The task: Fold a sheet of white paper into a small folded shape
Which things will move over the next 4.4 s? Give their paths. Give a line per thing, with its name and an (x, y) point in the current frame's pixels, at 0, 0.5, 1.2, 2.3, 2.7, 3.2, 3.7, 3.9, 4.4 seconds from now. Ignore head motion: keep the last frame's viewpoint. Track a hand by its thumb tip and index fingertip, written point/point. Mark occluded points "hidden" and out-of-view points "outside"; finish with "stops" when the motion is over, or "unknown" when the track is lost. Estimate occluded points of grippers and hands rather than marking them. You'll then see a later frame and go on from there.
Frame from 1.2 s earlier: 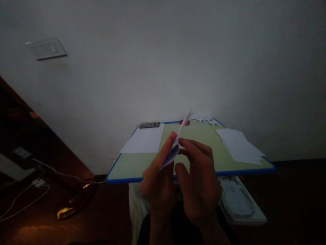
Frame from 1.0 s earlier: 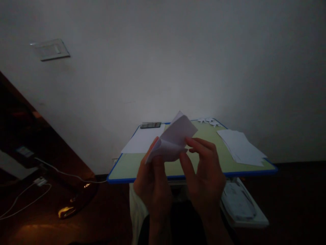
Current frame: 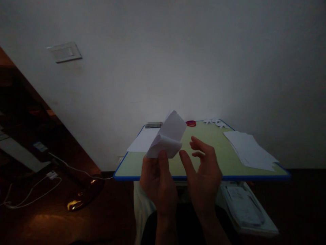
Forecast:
folded white paper: (168, 137) (195, 145) (196, 146) (181, 142) (202, 159) (207, 155) (208, 162) (208, 166) (208, 166)
left hand: (162, 151)/(159, 146) (178, 158)/(180, 145) (183, 159)/(186, 149) unknown
right hand: (182, 152)/(191, 139) (196, 158)/(197, 144) (196, 157)/(200, 149) (181, 165)/(185, 149) (202, 162)/(224, 137) (206, 157)/(212, 155) (206, 166)/(221, 152) (207, 164)/(210, 162) (216, 161)/(213, 155)

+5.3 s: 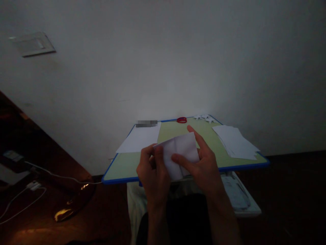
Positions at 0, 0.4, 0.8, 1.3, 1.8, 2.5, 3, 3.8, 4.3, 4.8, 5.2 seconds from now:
folded white paper: (178, 156) (184, 164) (190, 171) (188, 162) (188, 163) (193, 146) (187, 155) (185, 157) (186, 158) (186, 162) (186, 161)
left hand: (158, 146)/(161, 149) (169, 147)/(170, 153) (177, 150)/(179, 156) (187, 159)/(183, 161) (190, 163)/(185, 170) (182, 156)/(183, 157) (181, 157)/(184, 153) (181, 157)/(183, 163) (181, 159)/(184, 160) (178, 159)/(182, 161) (183, 160)/(183, 158)
right hand: (172, 154)/(188, 126) (179, 158)/(194, 124) (187, 152)/(195, 125) (187, 152)/(190, 137) (187, 148)/(195, 132) (204, 137)/(213, 129) (187, 156)/(189, 140) (189, 155)/(191, 143) (193, 153)/(193, 148) (192, 161)/(196, 163) (191, 162)/(197, 164)

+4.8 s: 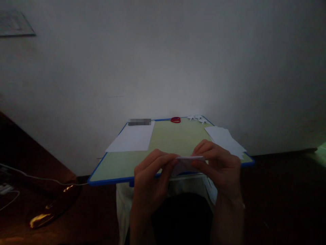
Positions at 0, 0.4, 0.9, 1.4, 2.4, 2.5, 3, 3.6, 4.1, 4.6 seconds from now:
folded white paper: (183, 163) (184, 162) (185, 166) (181, 169) (194, 169) (193, 169) (186, 164) (164, 145) (173, 141) (178, 152)
left hand: (175, 160)/(180, 162) (180, 161)/(181, 158) (180, 164)/(187, 163) (173, 160)/(168, 148) (187, 161)/(190, 165) (186, 161)/(189, 166) (175, 156)/(176, 160) (148, 145)/(148, 147) (158, 144)/(152, 138) (158, 148)/(143, 135)
right hand: (190, 162)/(195, 164) (189, 163)/(196, 165) (191, 164)/(194, 166) (182, 162)/(187, 160) (188, 163)/(192, 168) (188, 164)/(192, 168) (191, 168)/(192, 170) (183, 151)/(185, 133) (187, 140)/(191, 129) (188, 146)/(188, 133)

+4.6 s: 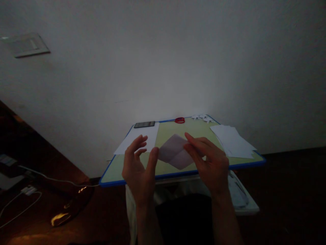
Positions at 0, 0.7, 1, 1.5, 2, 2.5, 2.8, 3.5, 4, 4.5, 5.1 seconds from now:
folded white paper: (176, 152) (174, 162) (174, 165) (176, 168) (183, 173) (181, 170) (168, 157) (171, 142) (182, 149) (180, 154) (175, 155)
left hand: (157, 148)/(142, 137) (167, 160)/(167, 157) (167, 163)/(167, 162) (167, 162)/(168, 163) (169, 157)/(170, 160) (164, 149)/(162, 153) (148, 144)/(145, 150) (153, 149)/(152, 153) (168, 154)/(167, 154) (168, 160)/(169, 161) (164, 157)/(161, 156)
right hand: (186, 146)/(183, 134) (182, 163)/(179, 158) (183, 164)/(180, 159) (176, 170)/(175, 161) (186, 158)/(185, 167) (185, 152)/(181, 147) (176, 154)/(190, 124) (180, 147)/(202, 119) (175, 153)/(204, 119) (179, 157)/(199, 120) (189, 155)/(203, 122)

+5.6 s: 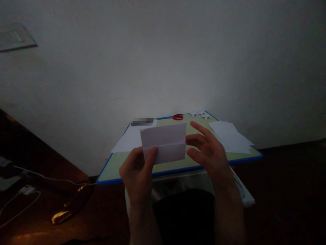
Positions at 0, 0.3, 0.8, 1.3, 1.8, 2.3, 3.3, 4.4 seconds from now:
folded white paper: (164, 144) (173, 151) (168, 158) (168, 158) (182, 156) (180, 154) (176, 153) (168, 151)
left hand: (154, 148)/(152, 150) (168, 154)/(165, 148) (172, 159)/(167, 163) (169, 163)/(166, 169) (153, 165)/(156, 169) (171, 159)/(169, 155) (160, 160)/(160, 166) (156, 162)/(137, 142)
right hand: (187, 149)/(191, 123) (183, 147)/(184, 148) (178, 158)/(179, 158) (177, 160)/(182, 163) (188, 155)/(188, 152) (185, 152)/(184, 151) (183, 150)/(187, 154) (179, 152)/(178, 153)

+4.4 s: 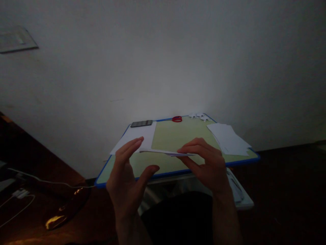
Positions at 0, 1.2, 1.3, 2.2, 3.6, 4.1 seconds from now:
folded white paper: (168, 152) (169, 163) (170, 165) (171, 169) (171, 168) (175, 171)
left hand: (157, 164)/(139, 144) (165, 167)/(169, 167) (168, 168)/(172, 166) (167, 170)/(172, 171) stops
right hand: (178, 154)/(177, 155) (174, 165)/(173, 163) (173, 167)/(172, 164) (173, 170)/(173, 169) (174, 167)/(175, 170) (183, 167)/(185, 171)

